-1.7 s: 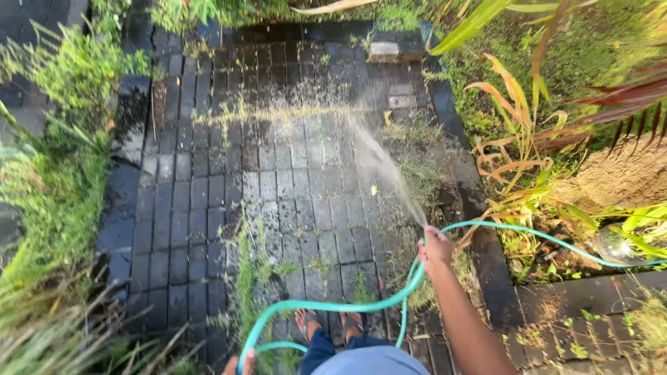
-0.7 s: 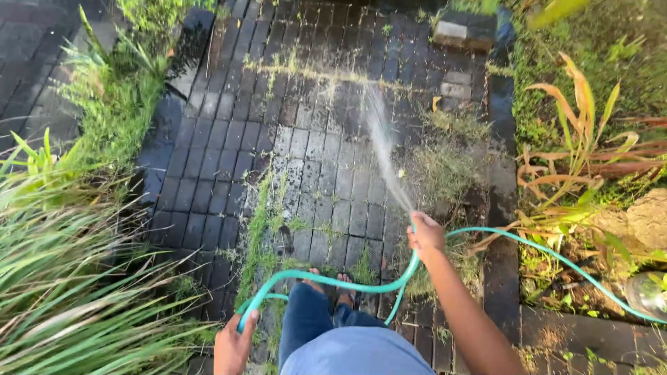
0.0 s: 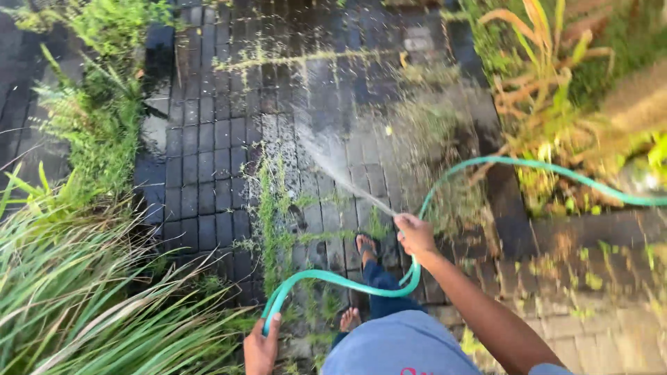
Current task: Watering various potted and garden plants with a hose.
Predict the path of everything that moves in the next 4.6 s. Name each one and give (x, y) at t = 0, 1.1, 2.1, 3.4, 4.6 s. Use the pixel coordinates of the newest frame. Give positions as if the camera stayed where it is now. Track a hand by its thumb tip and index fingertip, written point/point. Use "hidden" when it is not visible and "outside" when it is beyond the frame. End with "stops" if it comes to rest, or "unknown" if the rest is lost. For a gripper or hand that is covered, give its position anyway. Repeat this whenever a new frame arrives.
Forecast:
green garden hose: (352, 285) (417, 331) (415, 316) (380, 336) (376, 346)
left hand: (276, 318)/(271, 324) (328, 337)/(317, 339) (331, 340)/(322, 352) (302, 360)/outside (306, 369)/outside
right hand: (400, 218)/(398, 219) (530, 289)/(524, 286) (509, 222)/(500, 216) (425, 252)/(421, 245) (409, 267)/(404, 262)

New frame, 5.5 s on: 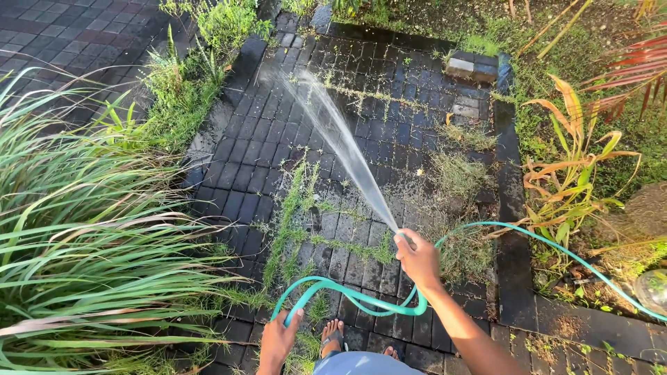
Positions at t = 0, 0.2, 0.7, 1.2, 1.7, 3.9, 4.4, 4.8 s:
green garden hose: (365, 298) (366, 297) (366, 298) (366, 297) (366, 296) (371, 221) (387, 207) (434, 261)
right hand: (397, 239)/(397, 232) (393, 240)/(392, 232) (388, 238)/(386, 232) (384, 239)/(383, 232) (382, 239)/(381, 233) (454, 51)/(451, 49) (487, 47)/(481, 49) (573, 187)/(574, 185)

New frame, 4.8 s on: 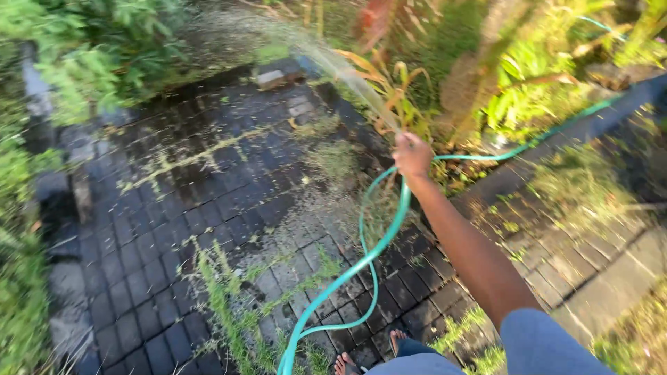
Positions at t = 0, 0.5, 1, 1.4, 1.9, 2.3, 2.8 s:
green garden hose: (360, 266) (427, 311) (451, 301) (471, 263) (473, 178) (481, 164) (490, 159)
right hand: (399, 137)/(399, 134) (500, 208)/(498, 209) (527, 232)/(521, 230) (539, 201)/(535, 201) (514, 147)/(510, 146) (514, 136)/(509, 139) (509, 142)/(503, 147)

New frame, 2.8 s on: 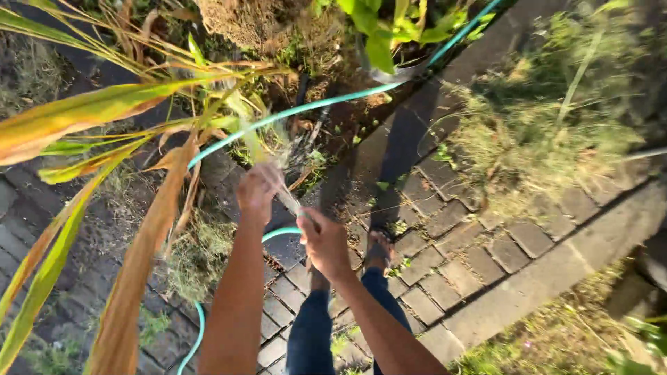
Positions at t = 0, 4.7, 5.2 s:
green garden hose: (281, 231) outside outside
right hand: (301, 218)/(299, 213) outside outside

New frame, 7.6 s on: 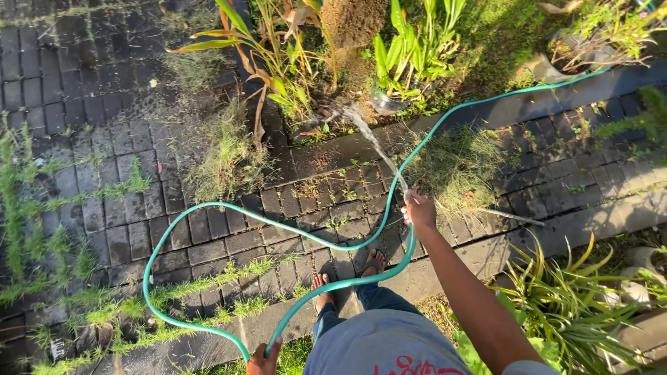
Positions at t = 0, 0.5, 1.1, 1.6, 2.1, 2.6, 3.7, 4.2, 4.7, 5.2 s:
green garden hose: (354, 281) (369, 275) (374, 278) (375, 268) (377, 261) (380, 261) (379, 265) (385, 257) stops
left hand: (278, 337)/(271, 356) (282, 325)/(273, 348) (284, 322)/(276, 345) (285, 320)/(277, 343) (286, 319)/(279, 341) (286, 317)/(280, 339) (287, 317)/(278, 340) (286, 314)/(279, 337) stops
right hand: (405, 194)/(403, 190) (438, 203)/(438, 199) (439, 206)/(438, 201) (445, 189)/(445, 186) (446, 179)/(445, 175) (451, 179)/(449, 175) (447, 187)/(447, 182) (465, 182)/(465, 179) (473, 177)/(471, 174) (475, 179)/(472, 176)

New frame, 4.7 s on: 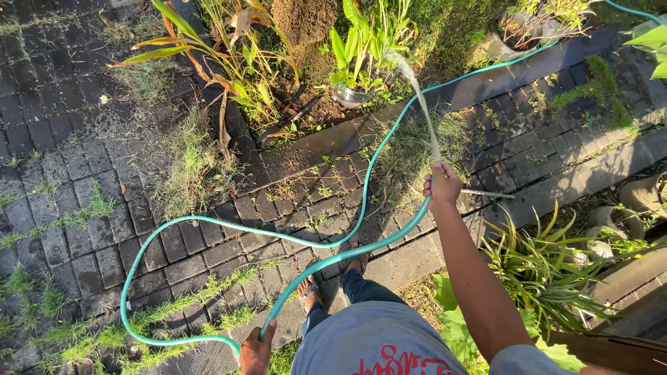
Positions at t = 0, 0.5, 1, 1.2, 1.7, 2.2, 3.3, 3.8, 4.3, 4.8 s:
green garden hose: (363, 250) (362, 251) (363, 250) (364, 251) (365, 253) (371, 249) (405, 248) (418, 239) (428, 205) (425, 159)
left hand: (271, 320)/(266, 345) (271, 320)/(265, 344) (272, 319)/(267, 344) (272, 319)/(267, 342) (274, 318)/(269, 343) (276, 315)/(269, 339) (295, 302)/(283, 313) unknown
right hand: (435, 164)/(434, 161) (438, 165)/(435, 163) (438, 164)/(436, 162) (438, 165)/(437, 161) (439, 165)/(438, 163) (446, 165)/(444, 158) (527, 181)/(521, 178) (523, 173)/(518, 172) (526, 150)/(524, 148) (530, 110)/(527, 110)

